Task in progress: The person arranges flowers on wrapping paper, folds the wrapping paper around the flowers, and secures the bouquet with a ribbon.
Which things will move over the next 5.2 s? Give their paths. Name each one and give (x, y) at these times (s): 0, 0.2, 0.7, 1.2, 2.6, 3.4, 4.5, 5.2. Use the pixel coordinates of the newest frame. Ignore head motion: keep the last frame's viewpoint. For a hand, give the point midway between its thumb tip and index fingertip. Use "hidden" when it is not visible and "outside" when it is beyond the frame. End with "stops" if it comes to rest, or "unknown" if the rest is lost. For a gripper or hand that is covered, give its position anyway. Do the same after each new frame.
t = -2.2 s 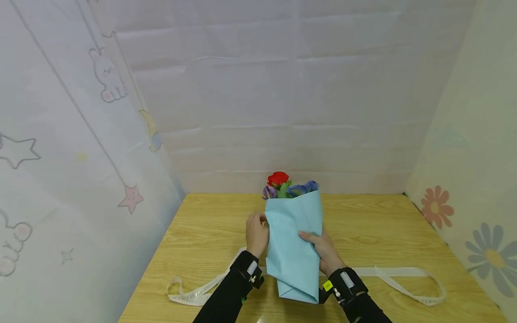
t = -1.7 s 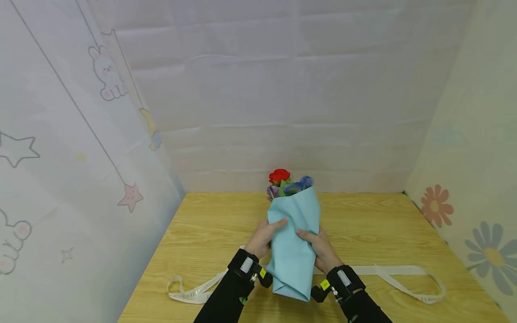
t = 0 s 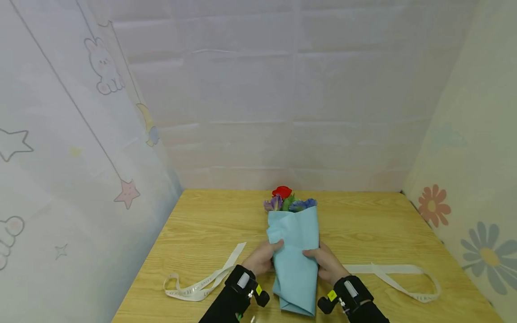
left hand: (289, 242) (295, 249) (289, 250) (293, 256) (285, 269) (292, 257) unknown
right hand: (312, 246) (311, 243) (307, 251) (306, 253) (304, 258) (300, 261) (312, 264) (307, 259)

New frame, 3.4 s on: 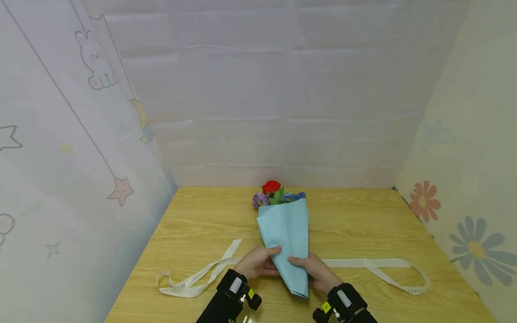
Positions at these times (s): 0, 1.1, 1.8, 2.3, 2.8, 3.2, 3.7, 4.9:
long white printed ribbon: (328, 263) (328, 263) (328, 263) (328, 263) (313, 260) (312, 255) (313, 247) (309, 239)
right hand: (295, 256) (306, 259) (302, 255) (309, 251) (333, 264) (343, 257) (353, 253) (356, 217)

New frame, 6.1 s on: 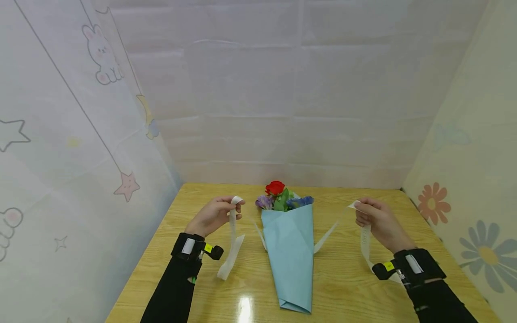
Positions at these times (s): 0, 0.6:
right hand: (364, 208) (348, 208)

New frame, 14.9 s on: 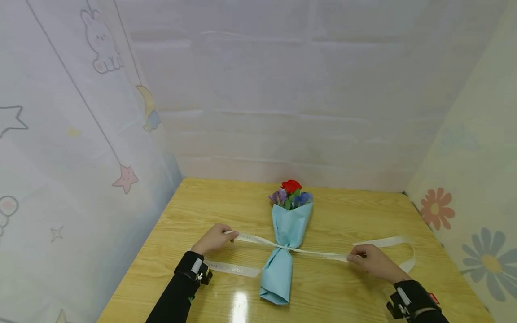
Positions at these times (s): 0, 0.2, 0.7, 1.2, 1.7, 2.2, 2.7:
left hand: (241, 240) (233, 241) (239, 220) (275, 198) (287, 202) (298, 212) (300, 214)
right hand: (353, 260) (361, 259) (375, 253) (373, 231) (354, 212) (329, 200) (312, 195)

